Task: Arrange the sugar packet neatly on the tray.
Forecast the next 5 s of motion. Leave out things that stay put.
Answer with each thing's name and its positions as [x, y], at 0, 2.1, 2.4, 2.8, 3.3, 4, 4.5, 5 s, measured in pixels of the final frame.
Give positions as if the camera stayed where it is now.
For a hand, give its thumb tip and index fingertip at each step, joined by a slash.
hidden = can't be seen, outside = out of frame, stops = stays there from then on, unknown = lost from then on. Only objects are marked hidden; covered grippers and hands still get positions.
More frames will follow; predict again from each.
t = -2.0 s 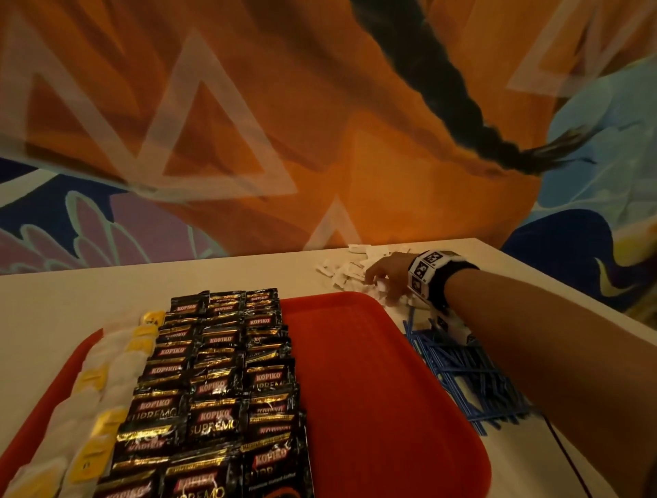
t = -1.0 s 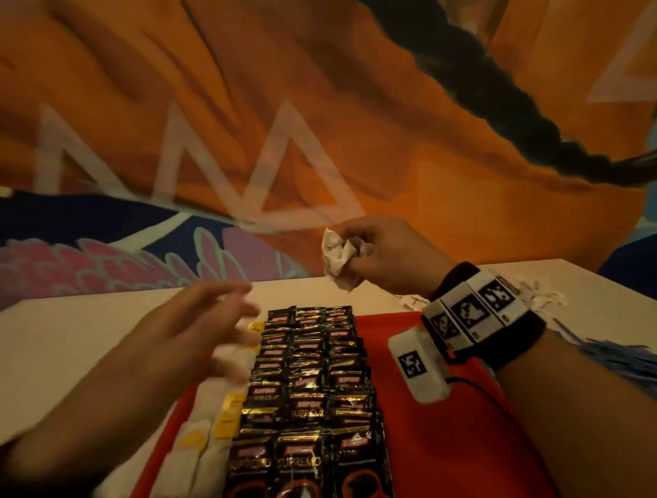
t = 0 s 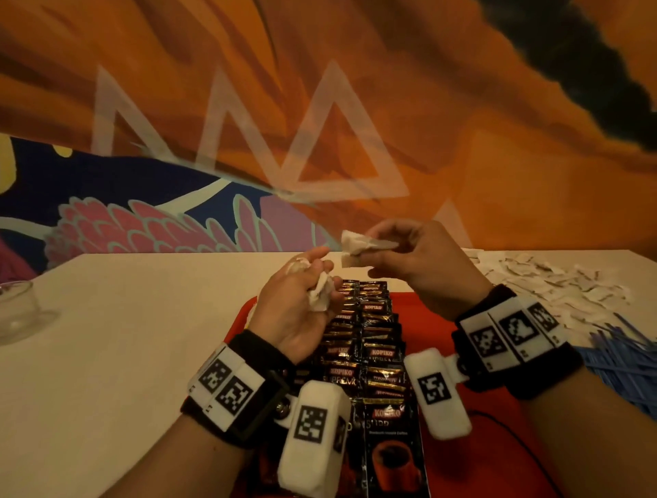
bunch of white sugar packets: [316, 287] [302, 274] [309, 284] [328, 295] [338, 301] [318, 284] [318, 285] [307, 287]
white sugar packet: [364, 243] [405, 304] stops
white sugar packet: hidden hidden hidden hidden [366, 284] [362, 264] [362, 269] [360, 271]
left hand: [320, 266]/[329, 251] [316, 246]/[325, 244] [314, 239]/[331, 251] [313, 235]/[341, 268] [345, 254]/[354, 268] [351, 260]/[352, 254] [359, 269]/[359, 261] [328, 246]/[335, 256]
right hand: [360, 259]/[364, 247] [411, 297]/[424, 300] [414, 300]/[431, 301] [388, 259]/[388, 256] [355, 291]/[352, 281] [367, 256]/[369, 248] [368, 262]/[363, 254] [356, 279]/[360, 276]

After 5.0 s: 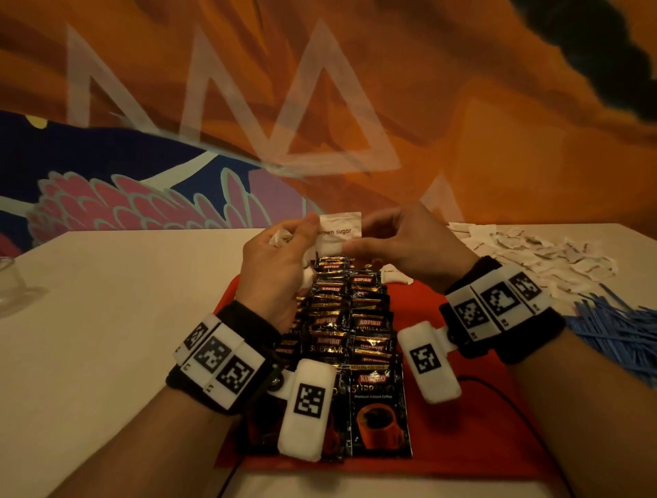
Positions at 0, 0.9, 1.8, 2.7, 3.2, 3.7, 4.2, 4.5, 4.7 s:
bunch of white sugar packets: [293, 257] [288, 255] [315, 269] [308, 286] [303, 279] [306, 280] stops
white sugar packet: [340, 233] [416, 269] [423, 272] stops
white sugar packet: hidden hidden hidden [344, 231] [331, 229] [398, 233] [399, 270] [395, 273] [395, 274]
left hand: [314, 215]/[321, 226] [303, 217]/[310, 223] [304, 202]/[338, 243] [336, 234]/[340, 226] [318, 218]/[324, 224] stops
right hand: [343, 249]/[346, 245] [427, 281]/[436, 280] [343, 228]/[348, 226] [347, 245]/[349, 235] [346, 239]/[350, 238] [408, 240]/[413, 233] [408, 271]/[415, 270] [399, 275]/[414, 278] [395, 269]/[423, 269]

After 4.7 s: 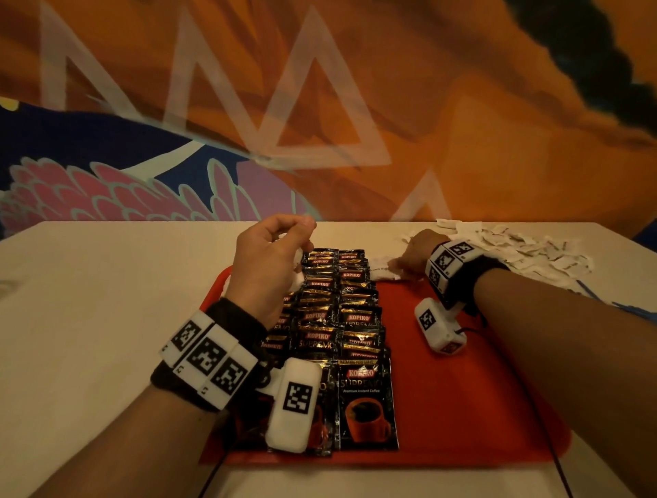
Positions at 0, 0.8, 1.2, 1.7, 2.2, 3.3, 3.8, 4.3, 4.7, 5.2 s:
bunch of white sugar packets: [298, 277] [334, 192] [343, 164] [342, 169] [335, 171] [331, 166] [329, 172] [324, 180] stops
white sugar packet: hidden [366, 194] [404, 146] [415, 149] [417, 143] [408, 149] [410, 159] [415, 247] [410, 266] [413, 273]
left hand: [307, 217]/[314, 224] [317, 143]/[345, 159] [345, 104]/[366, 142] [396, 163]/[382, 164] [382, 155]/[374, 148] [372, 142]/[378, 154] [366, 150]/[371, 166] [342, 137]/[346, 146] [341, 130]/[347, 149] [340, 135]/[346, 153]
right hand: [384, 264]/[411, 265] [337, 213]/[352, 209] [380, 168]/[390, 162] [395, 175]/[397, 156] [410, 148]/[402, 151] [406, 152]/[406, 158] [394, 181]/[394, 179] [412, 254]/[428, 263] [405, 268]/[432, 266] [406, 267]/[412, 253]

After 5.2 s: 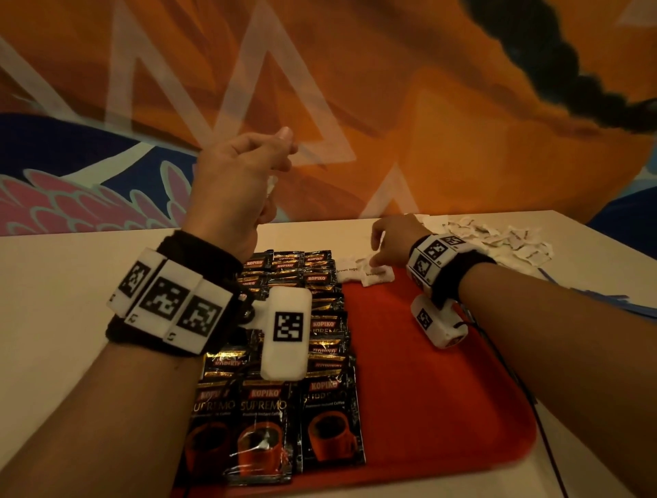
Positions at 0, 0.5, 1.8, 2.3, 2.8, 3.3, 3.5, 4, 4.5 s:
white sugar packet: hidden hidden [324, 163] [329, 165] [329, 191] [329, 187] [338, 189] [338, 203] [327, 187]
left hand: [285, 131]/[293, 151] [275, 124]/[297, 154] [327, 167]/[324, 158] [320, 159]/[322, 167] [317, 169]/[323, 174] [323, 162]/[329, 169] [327, 184]/[326, 185] [331, 185]/[327, 181] [315, 170]/[317, 177]
right hand: [373, 266]/[379, 251] [356, 257]/[365, 253] [344, 167]/[341, 163] [328, 185]/[333, 170] [344, 170]/[348, 165] [331, 190]/[337, 182] [345, 178]/[355, 159] [334, 199]/[334, 192] [335, 184]/[338, 183]

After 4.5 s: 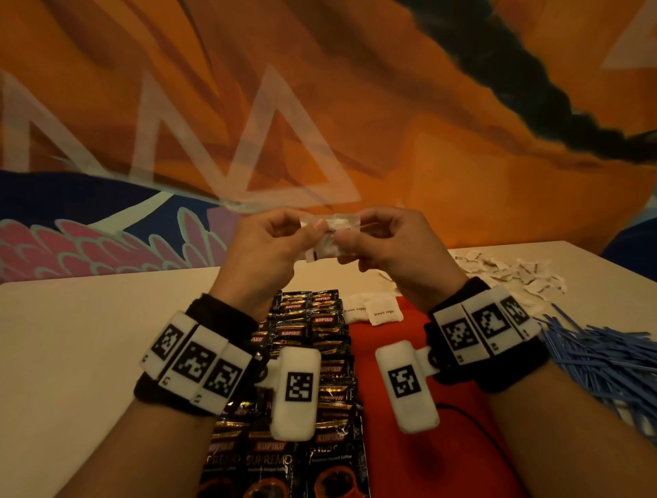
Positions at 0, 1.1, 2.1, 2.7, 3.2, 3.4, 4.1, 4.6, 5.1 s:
white sugar packet: [330, 236] [359, 316] stops
white sugar packet: hidden hidden [279, 249] [311, 234] [321, 221] [332, 224] [376, 309] [379, 316] [382, 316]
left hand: [317, 221]/[320, 227] [290, 202]/[293, 208] [266, 181]/[313, 217] [316, 231]/[316, 230] [317, 226]/[299, 205] [327, 228]/[330, 211] [303, 208]/[307, 187] [301, 206]/[307, 188] [297, 198]/[307, 186]
right hand: [337, 234]/[340, 232] [363, 309]/[368, 303] [299, 243]/[304, 249] [319, 238]/[322, 228] [337, 215]/[339, 220] [350, 206]/[350, 203] [383, 301]/[393, 305] [384, 321]/[402, 308] [387, 290]/[385, 285]

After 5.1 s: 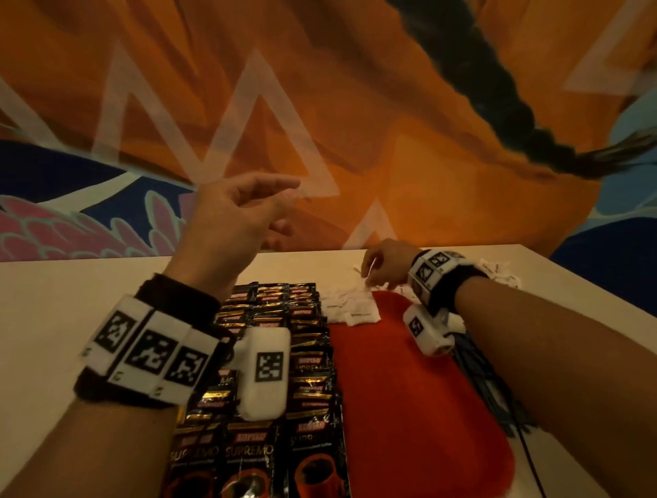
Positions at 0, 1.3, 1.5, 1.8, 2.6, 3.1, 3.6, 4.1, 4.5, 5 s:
bunch of white sugar packets: hidden [429, 277] [429, 271] [384, 222] [268, 233] [278, 228] [259, 206] [261, 204] [268, 213] [247, 206]
white sugar packet: hidden hidden hidden hidden hidden [283, 233] [321, 194] [320, 217] [321, 213] [329, 249]
left hand: [289, 187]/[299, 176] [294, 204]/[304, 192] [300, 211]/[310, 199] [310, 198]/[319, 215] [243, 176]/[280, 211] [262, 163]/[298, 224] [297, 195]/[298, 203] [304, 189]/[302, 192] [313, 205]/[311, 207] [281, 185]/[287, 206]
right hand: [365, 284]/[363, 279] [435, 296]/[425, 284] [434, 284]/[425, 276] [382, 234]/[376, 224] [281, 227]/[281, 198] [284, 236]/[280, 222] [324, 214]/[324, 207] [323, 212]/[330, 202] [337, 189]/[331, 206] [334, 252]/[341, 256]

